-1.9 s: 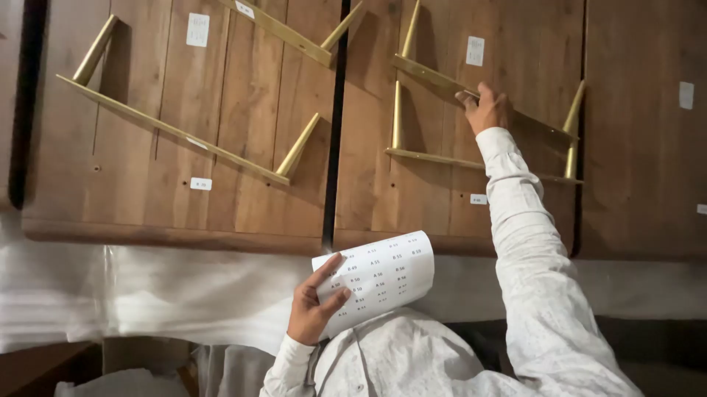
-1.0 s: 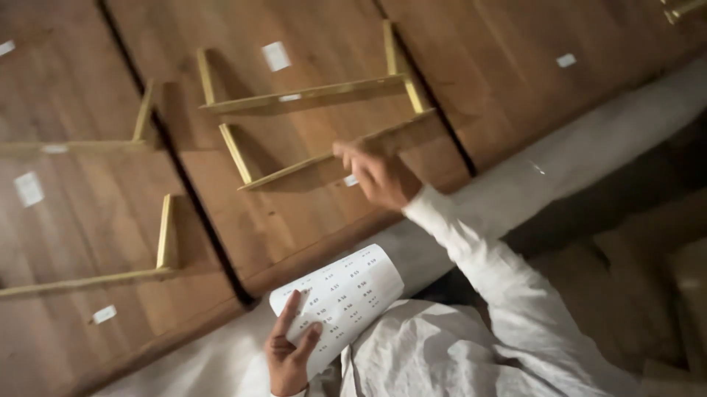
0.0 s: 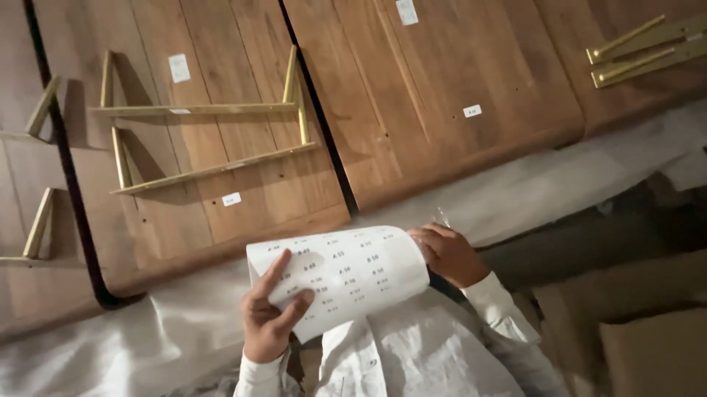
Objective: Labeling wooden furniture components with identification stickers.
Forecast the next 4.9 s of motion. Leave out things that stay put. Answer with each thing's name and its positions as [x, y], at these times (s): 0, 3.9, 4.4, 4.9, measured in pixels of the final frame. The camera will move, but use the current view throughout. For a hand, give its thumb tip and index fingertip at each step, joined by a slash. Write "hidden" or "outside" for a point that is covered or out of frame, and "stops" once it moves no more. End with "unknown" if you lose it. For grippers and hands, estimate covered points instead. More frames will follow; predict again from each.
bundle of white label sheets: [340, 276] hidden hidden [314, 305]
right hand: [424, 241]/[413, 231] outside outside outside

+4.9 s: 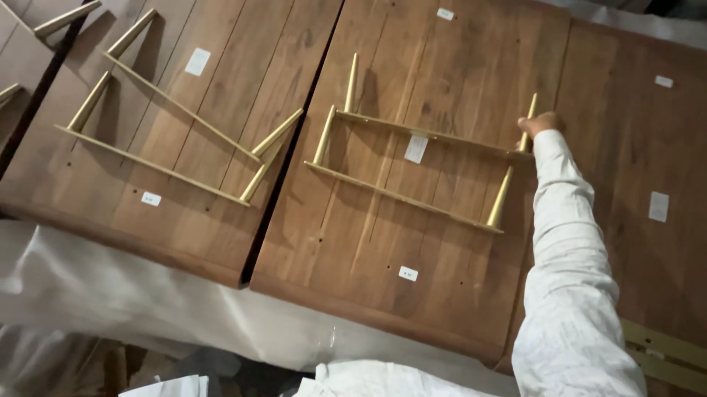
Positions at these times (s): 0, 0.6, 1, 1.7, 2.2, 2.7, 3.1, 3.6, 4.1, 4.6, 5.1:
bundle of white label sheets: [166, 388] [212, 333] [233, 361] [209, 359] [257, 332] [229, 388] outside [231, 384] [245, 382] [247, 385] [241, 391]
brass two-legged frame: [433, 135] [433, 166] [433, 166] [433, 166] [433, 166] hidden hidden hidden hidden hidden hidden
left hand: outside/[92, 373] [176, 373]/[150, 342] outside/[184, 335] outside/[191, 341] [207, 369]/[192, 342] outside/[175, 347] outside/[178, 352] outside/[183, 366] outside/[197, 375] outside/[201, 370] outside/[195, 356]
right hand: [520, 121]/[532, 124] [442, 219]/[435, 203] [312, 272]/[303, 256] [275, 394]/[256, 355] outside/[325, 351] [293, 385]/[306, 331] [292, 392]/[302, 342] outside/[309, 347] outside/[314, 353] [299, 396]/[317, 346] [300, 396]/[317, 346]

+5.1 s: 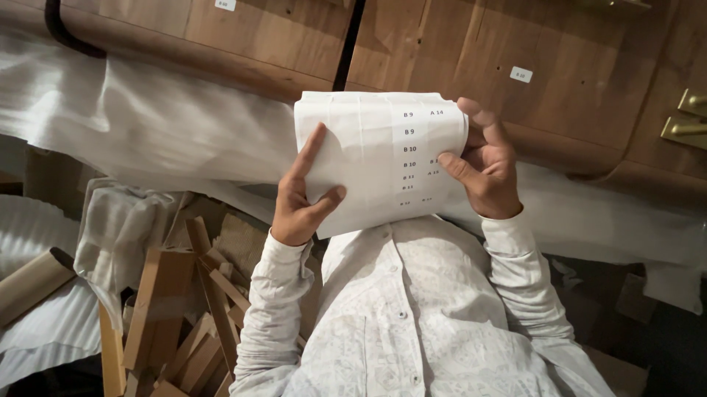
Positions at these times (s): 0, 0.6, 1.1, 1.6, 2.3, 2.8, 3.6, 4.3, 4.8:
bundle of white label sheets: [379, 159] [363, 162] [361, 165] [358, 155] [356, 156] [356, 152] [380, 132] [376, 141] [376, 139]
left hand: [341, 194]/[323, 127] [332, 190]/[311, 124] [330, 188]/[306, 126] [327, 176]/[290, 114] [332, 172]/[285, 117] [339, 170]/[294, 114] [349, 166]/[308, 104] [360, 169]/[333, 124] [361, 172]/[335, 127]
right hand: [442, 159]/[461, 104] [428, 171]/[439, 121] [426, 170]/[435, 122] [434, 175]/[448, 129] [430, 189]/[453, 152] [421, 198]/[457, 159] [464, 200]/[484, 174] [437, 194]/[446, 177] [436, 184]/[448, 165]

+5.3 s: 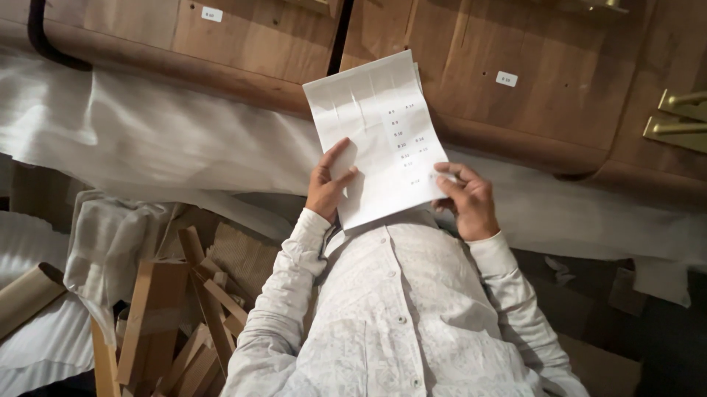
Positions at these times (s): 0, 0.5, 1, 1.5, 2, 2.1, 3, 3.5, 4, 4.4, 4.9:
bundle of white label sheets: [373, 139] [370, 128] [389, 143] [374, 179] [379, 157] [381, 155] [349, 168] [394, 188] [412, 147] [414, 147] [418, 136]
left hand: [357, 173]/[346, 141] [309, 160]/[338, 143] [352, 197]/[301, 124] [329, 235]/[260, 148] [327, 220]/[275, 149] [327, 219]/[278, 151] [308, 210]/[222, 165] [346, 221]/[338, 175] [372, 185]/[341, 135] [397, 189]/[367, 126] [395, 169]/[361, 100]
right hand: [441, 179]/[440, 164] [461, 121]/[438, 98] [501, 20]/outside [478, 89]/[480, 51] [457, 155]/[469, 88] [451, 157]/[465, 90] [406, 191]/[416, 169] [450, 194]/[475, 170] [459, 166]/[452, 166] [469, 160]/[460, 158] [536, 111]/[540, 100]

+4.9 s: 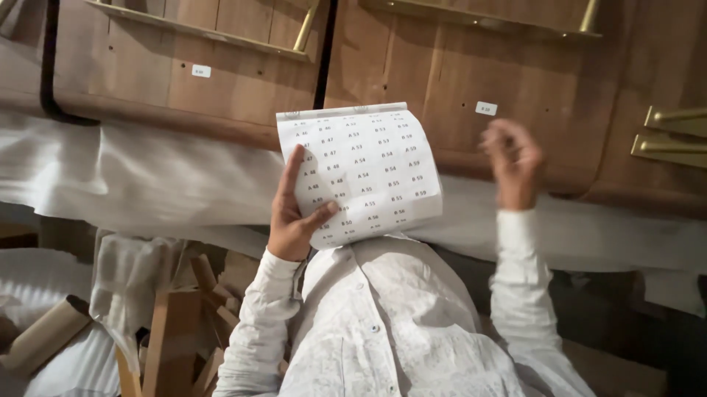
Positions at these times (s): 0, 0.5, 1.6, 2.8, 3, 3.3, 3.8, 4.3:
small white ID sticker: [486, 108] [486, 108] [486, 108] [498, 109] [498, 110] [496, 109] [492, 109] [479, 229]
left hand: [339, 208]/[305, 146] [333, 196]/[304, 135] [327, 196]/[301, 133] [330, 201]/[303, 136] [330, 200]/[301, 137] [330, 199]/[302, 136] [332, 200]/[307, 135] [330, 195]/[304, 129]
right hand: [486, 138]/[490, 126] [503, 114]/[511, 102] [510, 119]/[513, 113] [509, 110]/[518, 104] [510, 108]/[523, 100] [509, 110]/[515, 111] [498, 114]/[501, 111] [486, 240]/[484, 235]

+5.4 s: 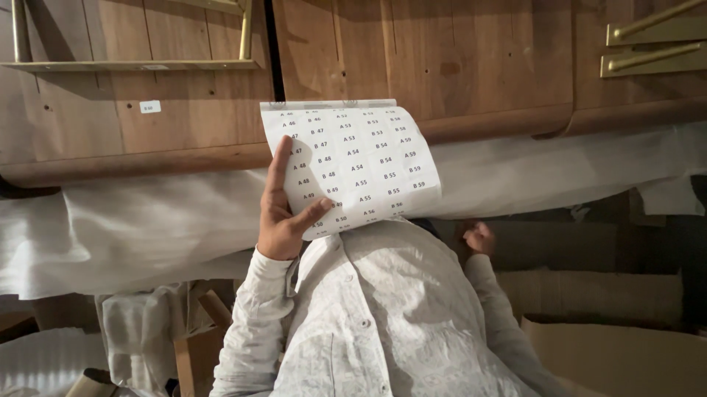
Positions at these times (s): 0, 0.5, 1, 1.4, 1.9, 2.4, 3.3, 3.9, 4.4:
bundle of white label sheets: [353, 167] [344, 168] [347, 169] [348, 172] [347, 164] [341, 168] [335, 170] [305, 178] [303, 178]
small white B 59 sticker: hidden hidden hidden [416, 193] [416, 180] [415, 189] [414, 180] [456, 67] [460, 68]
left hand: [332, 205]/[291, 138] [324, 206]/[281, 142] [327, 208]/[282, 143] [326, 213]/[285, 147] [327, 215]/[281, 147] [322, 213]/[273, 144] [322, 210]/[275, 146] [298, 214]/[245, 160] [295, 211]/[244, 159]
right hand: [469, 229]/[468, 227] [460, 226]/[457, 216] [462, 223]/[455, 219] [453, 202]/[453, 181] [428, 189]/[435, 152] [425, 197]/[425, 168] [423, 188]/[427, 179] [464, 67]/[469, 59] [460, 67]/[470, 64]

